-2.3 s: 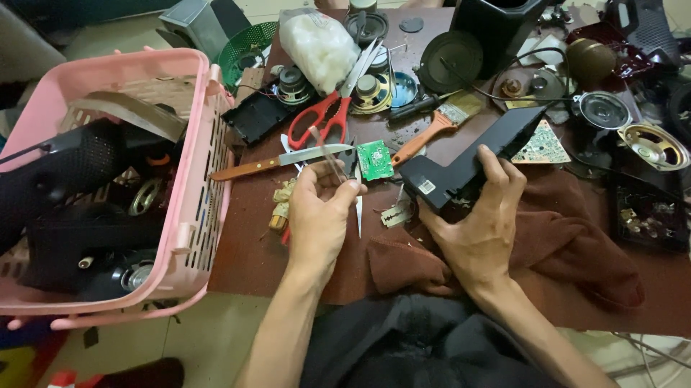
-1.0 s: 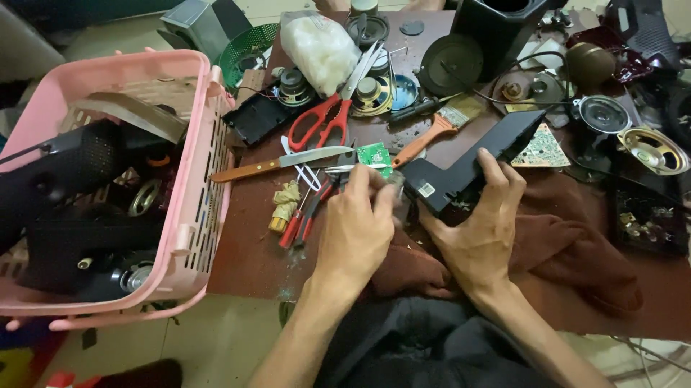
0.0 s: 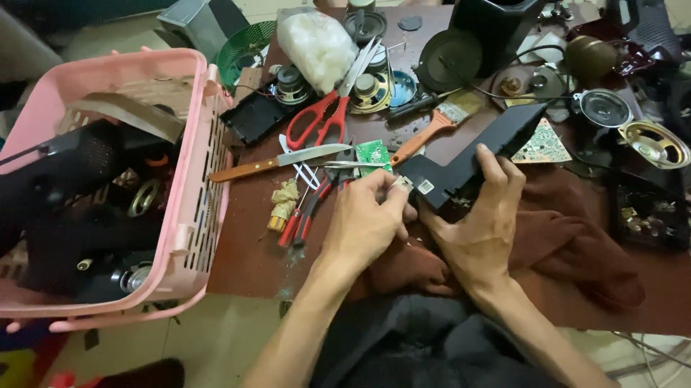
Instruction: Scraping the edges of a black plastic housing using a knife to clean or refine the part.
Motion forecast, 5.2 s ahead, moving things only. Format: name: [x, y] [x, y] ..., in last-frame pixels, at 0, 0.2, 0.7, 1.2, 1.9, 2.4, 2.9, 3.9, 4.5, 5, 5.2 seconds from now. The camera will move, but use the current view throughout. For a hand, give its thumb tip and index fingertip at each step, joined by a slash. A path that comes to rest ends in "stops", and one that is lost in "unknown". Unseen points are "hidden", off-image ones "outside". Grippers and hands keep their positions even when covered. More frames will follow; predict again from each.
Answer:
razor blade: [402, 185] [402, 184] [406, 185] [414, 196] [408, 188] [404, 184] [418, 199] [408, 194] [407, 190] [410, 193] [419, 204]
left hand: [399, 189]/[408, 203] [399, 188]/[406, 198] [404, 192]/[406, 207] [411, 205]/[410, 217] [407, 196]/[400, 215] [400, 189]/[395, 206] [415, 207]/[411, 220] [402, 202]/[400, 212] [405, 198]/[401, 210] [411, 199]/[406, 216] [413, 208]/[410, 220]

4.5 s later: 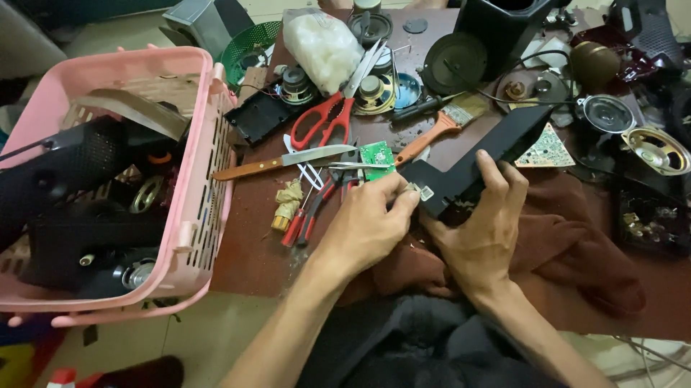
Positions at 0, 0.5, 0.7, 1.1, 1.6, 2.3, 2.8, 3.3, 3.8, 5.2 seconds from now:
razor blade: [412, 190] [415, 193] [424, 203] [412, 192] [420, 194] [429, 206] [410, 187] [432, 208] [413, 191] [401, 187]
left hand: [410, 197]/[406, 209] [416, 199]/[411, 215] [418, 207]/[415, 219] [410, 196]/[405, 213] [419, 204]/[416, 220] [429, 211]/[424, 224] [407, 192]/[405, 199] [428, 218]/[427, 235] [408, 200]/[405, 212] [399, 193]/[401, 201]

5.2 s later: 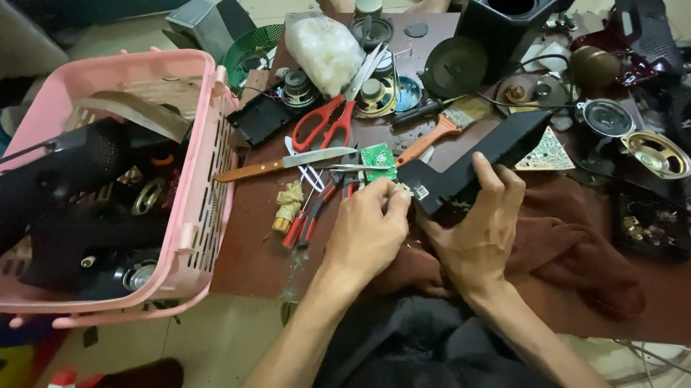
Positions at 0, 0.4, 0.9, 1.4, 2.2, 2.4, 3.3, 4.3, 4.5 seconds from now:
razor blade: [403, 190] [418, 198] [411, 191] [403, 190] [430, 209] [439, 210] [401, 182] [426, 174] [427, 180]
left hand: [401, 195]/[403, 203] [415, 203]/[410, 219] [409, 197]/[405, 210] [402, 197]/[408, 210] [422, 222]/[429, 220] [428, 219]/[436, 219] [403, 190]/[403, 193] [416, 177]/[415, 178] [417, 183]/[417, 187]
right hand: [422, 204]/[481, 156] [425, 207]/[479, 159] [417, 203]/[475, 150] [416, 203]/[493, 147] [441, 216]/[448, 212] [445, 211]/[455, 211] [493, 183]/[490, 221] [430, 200]/[489, 139] [431, 204]/[488, 140]

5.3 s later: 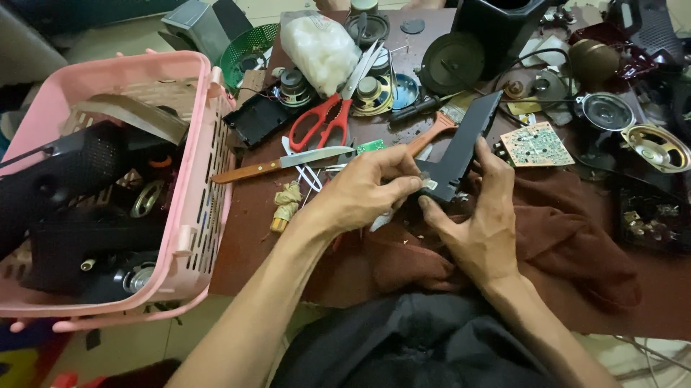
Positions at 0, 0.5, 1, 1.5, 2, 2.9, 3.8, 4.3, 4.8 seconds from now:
razor blade: [423, 180] [420, 178] [408, 179] [404, 182] [398, 188] [403, 188] [404, 187] [411, 181] [409, 187]
left hand: [416, 187]/[414, 190] [412, 183]/[410, 188] [408, 184]/[403, 189] [399, 186]/[398, 196] [396, 190]/[398, 200] [403, 192]/[405, 203] [403, 194]/[405, 203] [407, 188]/[406, 196] [408, 195]/[401, 202]
right hand: [427, 203]/[479, 137] [424, 201]/[484, 138] [419, 202]/[508, 144] [415, 211]/[487, 159] stops

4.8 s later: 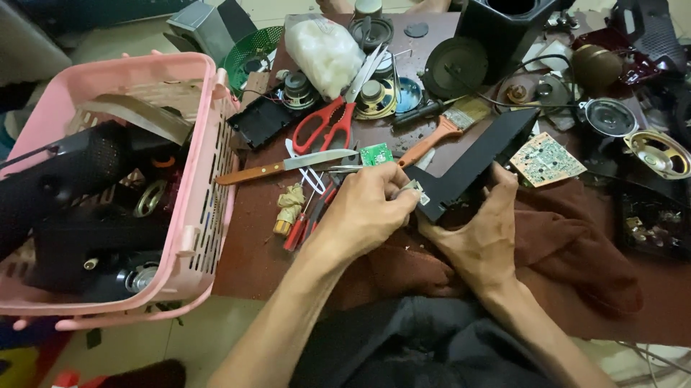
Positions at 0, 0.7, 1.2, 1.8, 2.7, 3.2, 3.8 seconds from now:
black L-shaped plastic housing: [463, 171] [462, 174] [493, 171] [481, 169] [473, 169] stops
metal tweezers: [347, 168] [347, 168] [347, 168] [364, 169] [388, 186] [389, 189] [391, 192]
razor blade: [413, 189] [412, 191] [397, 219] [411, 226] stops
left hand: [412, 196]/[405, 203] [409, 200]/[405, 208] [407, 219]/[397, 210] [348, 170]/[351, 165] [413, 192]/[411, 179] [410, 191]/[410, 188] [412, 194]/[408, 190]
right hand: [420, 214]/[488, 163] [421, 218]/[488, 163] [440, 199]/[525, 162] [431, 202]/[512, 159] [422, 206]/[500, 160] stops

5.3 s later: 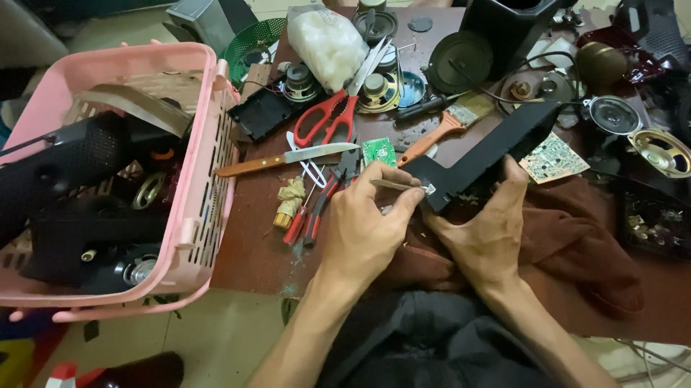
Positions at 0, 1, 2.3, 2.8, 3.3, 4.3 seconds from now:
black L-shaped plastic housing: [477, 163] [496, 163] [497, 164] [494, 165] stops
metal tweezers: [398, 185] [347, 173] [359, 166] [355, 166] [372, 147] [395, 182]
left hand: [415, 194]/[408, 184] [361, 173]/[361, 169] [371, 177]/[375, 166] [367, 173]/[373, 171] [373, 174]/[375, 170] [392, 192]/[388, 192]
right hand: [426, 203]/[505, 156] [442, 195]/[531, 157] [445, 195]/[533, 159] [443, 199]/[530, 155] [435, 205]/[521, 157] [439, 204]/[524, 154]

